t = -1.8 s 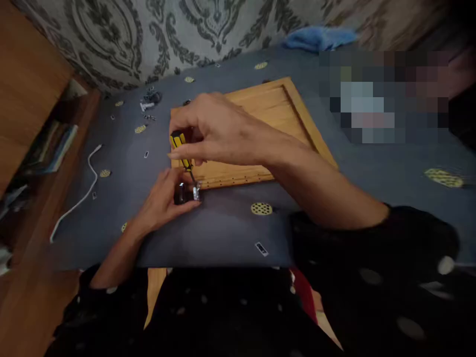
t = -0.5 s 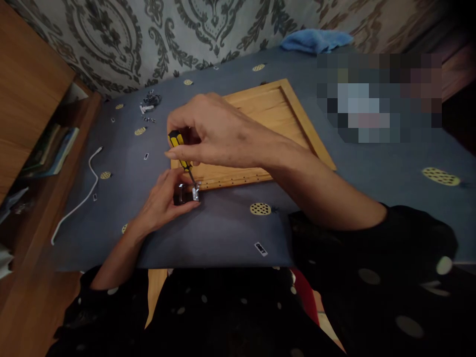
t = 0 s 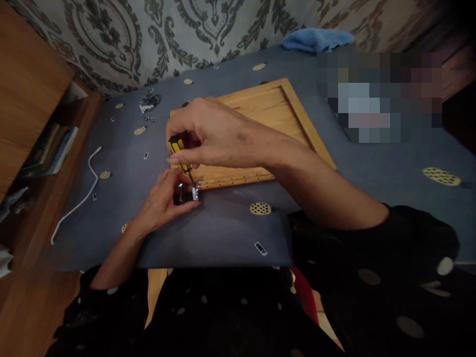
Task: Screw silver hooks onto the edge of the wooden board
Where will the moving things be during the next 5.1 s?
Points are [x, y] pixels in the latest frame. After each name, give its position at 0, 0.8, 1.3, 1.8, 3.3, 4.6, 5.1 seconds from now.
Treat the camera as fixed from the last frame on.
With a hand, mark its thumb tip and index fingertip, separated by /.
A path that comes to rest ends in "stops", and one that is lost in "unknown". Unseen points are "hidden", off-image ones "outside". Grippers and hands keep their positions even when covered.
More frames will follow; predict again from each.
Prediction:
yellow and black screwdriver: [184, 164] [184, 165] [184, 164] [183, 161] [194, 157] [194, 160] [183, 151]
left hand: [197, 200]/[189, 183] [198, 201]/[189, 183] [198, 200]/[189, 182] [198, 201]/[188, 184] [199, 202]/[194, 175] stops
right hand: [173, 157]/[180, 160] [166, 161]/[185, 152] [174, 166]/[182, 168] [166, 159]/[191, 156] [191, 157]/[193, 156] [185, 166]/[193, 165] [175, 151]/[192, 156]

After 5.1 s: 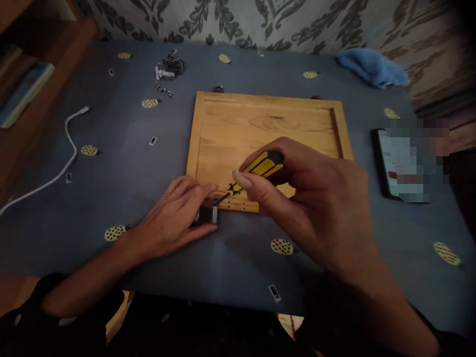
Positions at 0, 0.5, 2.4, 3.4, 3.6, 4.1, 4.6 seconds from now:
yellow and black screwdriver: [247, 178] [287, 161] [246, 147] stops
left hand: [218, 225]/[221, 192] [216, 222]/[219, 191] [138, 146]/[132, 140] [159, 84]/[154, 73] stops
right hand: [229, 172]/[246, 183] [300, 142]/[296, 155] [254, 150]/[251, 144] [270, 150]/[260, 155] stops

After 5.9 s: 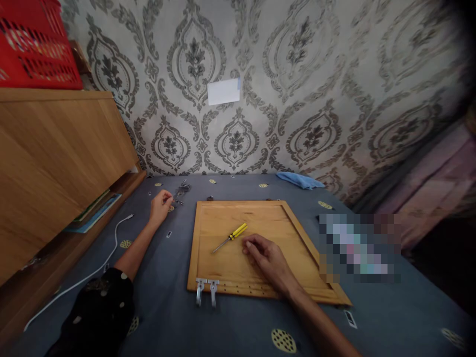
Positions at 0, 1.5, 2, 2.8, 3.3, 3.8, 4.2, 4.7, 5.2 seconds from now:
silver metal hook: [171, 197] [193, 235] [192, 240] [212, 258] [218, 262] [216, 263] [219, 268] [228, 292] [226, 297]
left hand: [176, 197]/[173, 193] [184, 240]/[184, 237] [185, 239]/[182, 240] [204, 246]/[201, 244] [213, 248]/[209, 246] [214, 248]/[210, 248] [216, 253]/[214, 251] [219, 283]/[221, 266] [224, 313]/[228, 271]

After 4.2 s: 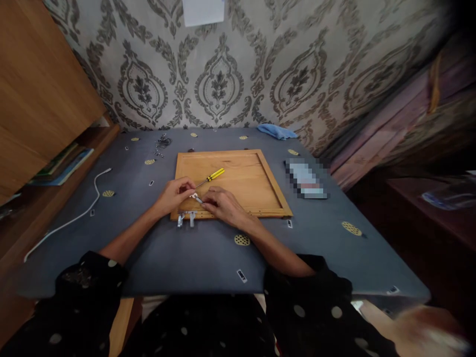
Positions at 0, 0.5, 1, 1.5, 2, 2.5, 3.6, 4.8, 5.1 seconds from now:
silver metal hook: [197, 198] [205, 212] [204, 217] stops
left hand: [196, 191]/[194, 191] [198, 209]/[200, 199] [202, 229]/[206, 202] [203, 228]/[207, 203] [201, 228]/[206, 199] stops
right hand: [203, 204]/[203, 207] [204, 215]/[208, 223] [201, 224]/[204, 231] [203, 223]/[203, 231] [207, 219]/[201, 218] [208, 223]/[198, 217] [208, 225]/[202, 223] stops

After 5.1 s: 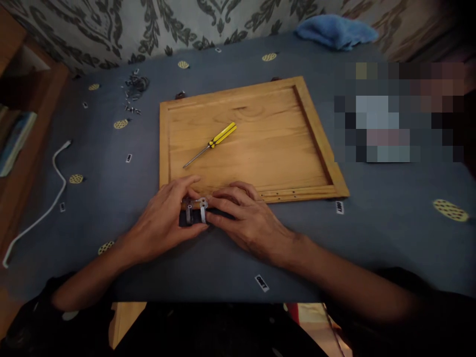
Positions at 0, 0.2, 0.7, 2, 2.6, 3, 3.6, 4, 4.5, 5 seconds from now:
left hand: [202, 223]/[202, 180] [200, 221]/[202, 180] [200, 222]/[202, 182] [199, 222]/[201, 183] [199, 221]/[202, 183] [199, 222]/[201, 182] [165, 163]/[168, 158] [138, 124]/[129, 115] [142, 124]/[134, 115] [142, 124]/[134, 115]
right hand: [211, 219]/[204, 217] [210, 219]/[204, 218] [211, 219]/[204, 219] [221, 210]/[207, 211] [214, 217]/[204, 215] [213, 219]/[203, 216] [209, 213]/[199, 217] [210, 217]/[194, 221] [209, 215]/[193, 218] [210, 215]/[198, 220]

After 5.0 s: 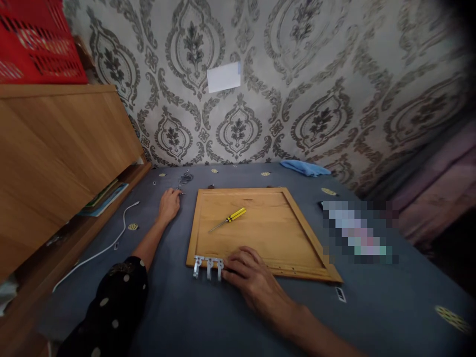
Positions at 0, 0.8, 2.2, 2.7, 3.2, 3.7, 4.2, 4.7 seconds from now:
left hand: [184, 197]/[181, 191] [184, 204]/[181, 197] [179, 222]/[176, 220] [177, 221]/[178, 224] [178, 225]/[178, 227] [204, 247]/[200, 252] [214, 248]/[209, 252] [221, 257]/[216, 262]

